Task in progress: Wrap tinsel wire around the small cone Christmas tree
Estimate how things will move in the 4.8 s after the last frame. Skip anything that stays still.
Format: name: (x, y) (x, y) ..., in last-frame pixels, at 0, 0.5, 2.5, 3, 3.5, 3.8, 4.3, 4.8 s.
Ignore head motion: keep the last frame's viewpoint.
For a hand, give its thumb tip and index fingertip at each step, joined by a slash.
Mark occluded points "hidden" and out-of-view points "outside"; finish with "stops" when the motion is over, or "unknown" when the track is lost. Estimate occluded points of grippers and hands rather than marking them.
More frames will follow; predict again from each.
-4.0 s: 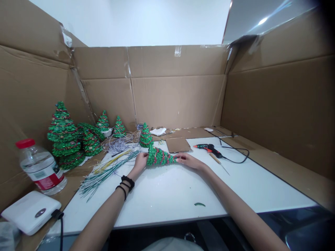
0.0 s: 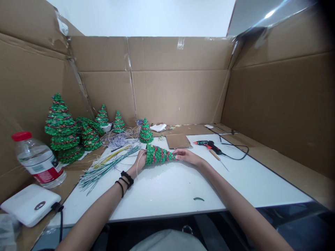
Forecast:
small green cone Christmas tree with red tinsel: (158, 155) (158, 155) (156, 152) (153, 154) (152, 153) stops
left hand: (153, 153)/(149, 158) (152, 152)/(149, 157) (142, 147)/(140, 151) unknown
right hand: (175, 157)/(173, 157) (175, 153)/(175, 154) (174, 152)/(175, 155) (170, 155)/(173, 159) (169, 155)/(172, 158) (166, 157)/(170, 159) stops

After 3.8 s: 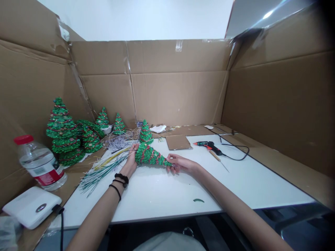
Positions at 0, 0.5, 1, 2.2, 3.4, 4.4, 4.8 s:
small green cone Christmas tree with red tinsel: (150, 156) (149, 155) (149, 155) (149, 155) (151, 156) (156, 155) (156, 155)
wooden-handled awl: (219, 160) (219, 160) (219, 160) (219, 160) (219, 160) (199, 141) (188, 147)
right hand: (166, 158)/(169, 161) (165, 159)/(169, 161) (164, 160)/(169, 161) (165, 160)/(169, 162) (167, 156)/(171, 160) (198, 142)/(198, 142) (190, 137)/(183, 145)

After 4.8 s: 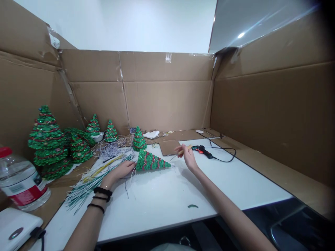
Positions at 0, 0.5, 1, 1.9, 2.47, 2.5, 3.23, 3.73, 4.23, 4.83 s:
wooden-handled awl: (180, 153) (178, 154) (180, 156) (177, 161) (177, 152) (177, 152) (173, 156) (170, 159) (172, 164) (182, 155)
left hand: (136, 164)/(134, 171) (138, 163)/(136, 168) (141, 163)/(145, 166) stops
right hand: (182, 143)/(175, 151) (176, 147)/(173, 157) (175, 148)/(176, 163) (172, 152)/(175, 165) (171, 151)/(175, 157) (171, 151)/(174, 157) unknown

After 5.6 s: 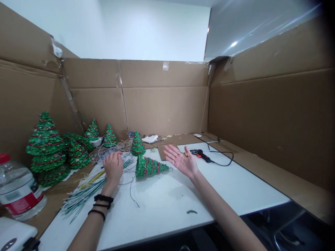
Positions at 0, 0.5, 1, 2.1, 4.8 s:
wooden-handled awl: (185, 154) (178, 173) (181, 192) (180, 148) hidden
left hand: (119, 155)/(122, 155) (153, 139)/(157, 132) (152, 138)/(158, 128) (153, 151)/(153, 151) unknown
right hand: (183, 145)/(169, 145) (175, 167)/(154, 156) (179, 181)/(156, 165) (172, 154)/(161, 138) unknown

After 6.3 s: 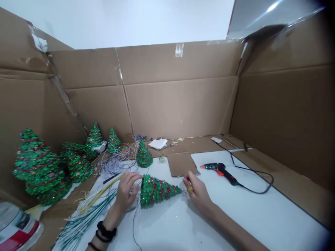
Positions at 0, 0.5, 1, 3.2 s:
wooden-handled awl: (189, 188) (200, 178) (214, 177) (185, 194)
left hand: (136, 184)/(142, 179) (141, 187)/(145, 178) (144, 189)/(148, 180) unknown
right hand: (184, 177)/(187, 184) (194, 168)/(187, 160) (210, 164)/(211, 173) (185, 193)/(180, 193)

